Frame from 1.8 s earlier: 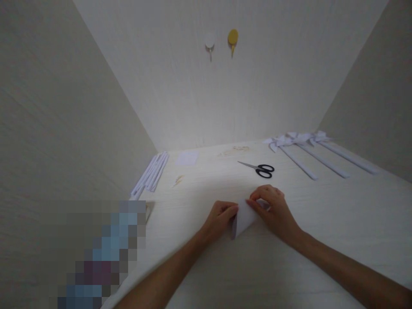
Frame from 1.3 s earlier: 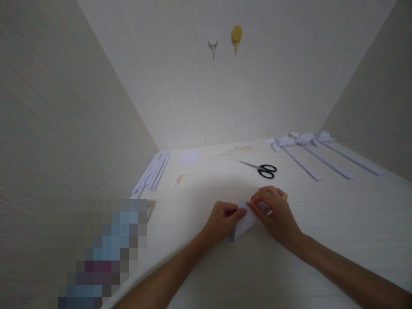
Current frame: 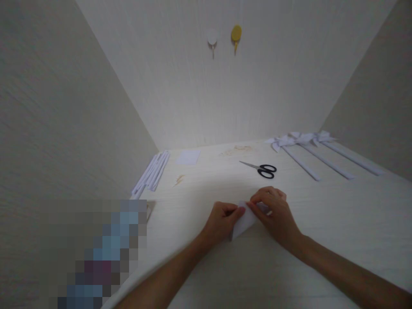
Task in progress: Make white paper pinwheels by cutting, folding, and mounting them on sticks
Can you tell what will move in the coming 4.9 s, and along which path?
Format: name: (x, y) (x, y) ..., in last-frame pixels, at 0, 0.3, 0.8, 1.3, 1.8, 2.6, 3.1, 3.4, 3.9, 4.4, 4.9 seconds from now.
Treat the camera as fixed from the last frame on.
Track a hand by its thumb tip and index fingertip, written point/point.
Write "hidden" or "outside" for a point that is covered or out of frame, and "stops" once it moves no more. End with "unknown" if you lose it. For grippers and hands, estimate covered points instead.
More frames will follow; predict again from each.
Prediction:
white square paper sheet: (245, 221) (245, 223) (251, 230) (257, 208) (258, 209) (235, 195) (229, 194) (233, 194) (230, 193) (235, 194) (231, 194)
left hand: (246, 208)/(235, 224) (245, 211)/(234, 224) (249, 216)/(236, 227) (264, 235)/(259, 207) (271, 247)/(259, 212) (250, 219)/(243, 195) (242, 222)/(225, 198) (240, 223)/(224, 198) (237, 222)/(209, 198) (255, 224)/(242, 198) (234, 222)/(210, 202)
right hand: (248, 203)/(251, 207) (249, 204)/(249, 204) (249, 209)/(254, 215) (252, 191)/(256, 195) (253, 192)/(256, 195) (240, 207)/(232, 195) (239, 217)/(232, 200) (247, 210)/(245, 195) (250, 210)/(250, 194) stops

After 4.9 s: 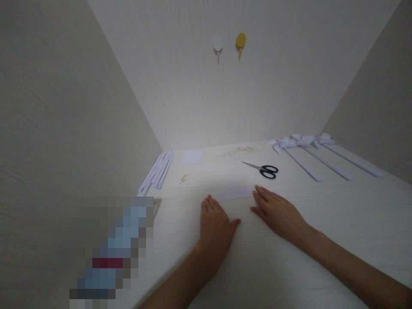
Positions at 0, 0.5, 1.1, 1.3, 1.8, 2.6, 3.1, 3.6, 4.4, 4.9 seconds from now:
left hand: (237, 219)/(214, 200) (241, 217)/(235, 196) (247, 218)/(236, 196) (246, 219)/(234, 197) (245, 219)/(233, 196) (246, 218)/(234, 196) (245, 220)/(234, 196) (238, 206)/(238, 201) (236, 208)/(240, 207) (227, 190)/(230, 194)
right hand: (254, 207)/(253, 193) (256, 204)/(252, 191) (241, 219)/(235, 197) (247, 213)/(244, 191) (253, 206)/(257, 185) (244, 210)/(236, 189) (249, 207)/(247, 190) (248, 212)/(240, 199) (247, 204)/(241, 201) (254, 190)/(255, 195)

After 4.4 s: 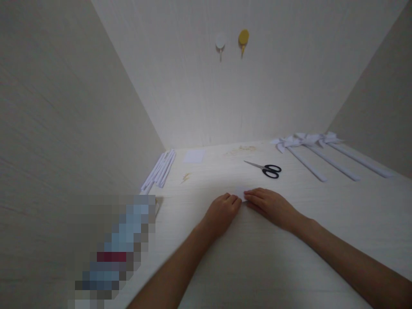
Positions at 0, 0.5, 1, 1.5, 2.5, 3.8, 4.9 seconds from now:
white square paper sheet: (241, 194) (243, 194) (254, 209) (262, 206) (250, 231) (255, 188) (254, 201)
left hand: (238, 207)/(242, 206) (229, 189)/(232, 193) (242, 204)/(240, 210) (246, 203)/(246, 212) (245, 199)/(234, 213) (239, 193)/(245, 211) (244, 207)/(245, 192)
right hand: (250, 204)/(243, 200) (257, 189)/(258, 195) (259, 187)/(265, 196) (265, 182)/(273, 192) (246, 213)/(255, 221) (260, 184)/(263, 194) (251, 200)/(254, 203)

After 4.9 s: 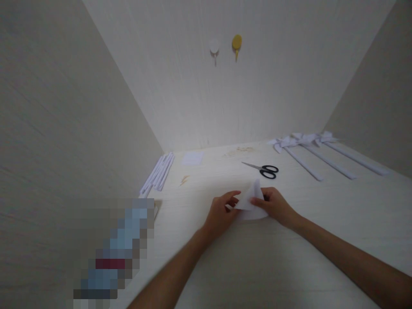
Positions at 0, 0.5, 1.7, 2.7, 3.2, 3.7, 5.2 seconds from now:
white square paper sheet: (251, 203) (243, 198) (235, 210) (239, 211) (241, 209) (242, 212) (249, 220)
left hand: (242, 208)/(242, 193) (234, 198)/(228, 184) (229, 194)/(226, 189) (241, 200)/(241, 197) (242, 201)/(245, 198) (244, 203)/(244, 206) (247, 207)/(244, 215)
right hand: (248, 201)/(251, 204) (254, 189)/(253, 186) (252, 220)/(238, 218) (246, 203)/(246, 208) (247, 200)/(250, 209) (247, 201)/(250, 209) (245, 205)/(249, 209)

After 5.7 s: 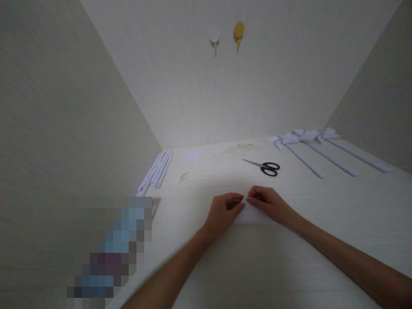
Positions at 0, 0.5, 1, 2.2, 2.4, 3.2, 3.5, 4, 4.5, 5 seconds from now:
white square paper sheet: (251, 215) (258, 204) (258, 204) (236, 187) (237, 182) (237, 187) (233, 184) (230, 184) (232, 184) (238, 187)
left hand: (243, 204)/(245, 201) (268, 233)/(262, 207) (264, 243)/(257, 210) (244, 217)/(230, 196) (252, 221)/(239, 198) (250, 219)/(241, 201) (239, 206)/(228, 189) (231, 202)/(224, 188) (225, 198)/(220, 182) (228, 200)/(226, 186)
right hand: (248, 198)/(251, 203) (253, 190)/(255, 194) (253, 188)/(256, 193) (245, 203)/(237, 192) (245, 205)/(234, 194) (254, 194)/(247, 182) (247, 210)/(238, 196) (247, 208)/(239, 194) (248, 207)/(239, 195) (257, 199)/(258, 201)

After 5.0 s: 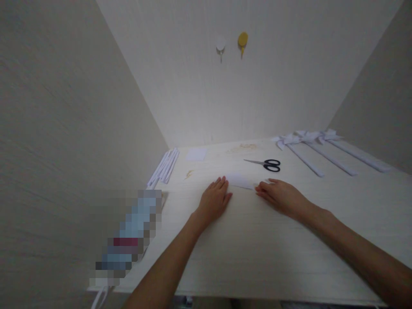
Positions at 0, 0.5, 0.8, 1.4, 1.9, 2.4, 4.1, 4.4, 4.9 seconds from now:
white square paper sheet: (240, 182) (240, 188) (241, 188) (245, 181) (247, 181) (243, 169) (238, 179) (243, 177) (239, 183)
left hand: (231, 194)/(229, 182) (236, 196)/(234, 189) (234, 195)/(233, 191) (229, 185)/(227, 191) (242, 198)/(246, 193) (247, 180)/(246, 192) (245, 191)/(247, 198) (247, 192)/(239, 204) (242, 184)/(244, 188)
right hand: (257, 193)/(258, 196) (253, 195)/(248, 189) (256, 193)/(248, 190) (263, 177)/(267, 182) (251, 183)/(251, 193) (245, 179)/(249, 185) unknown

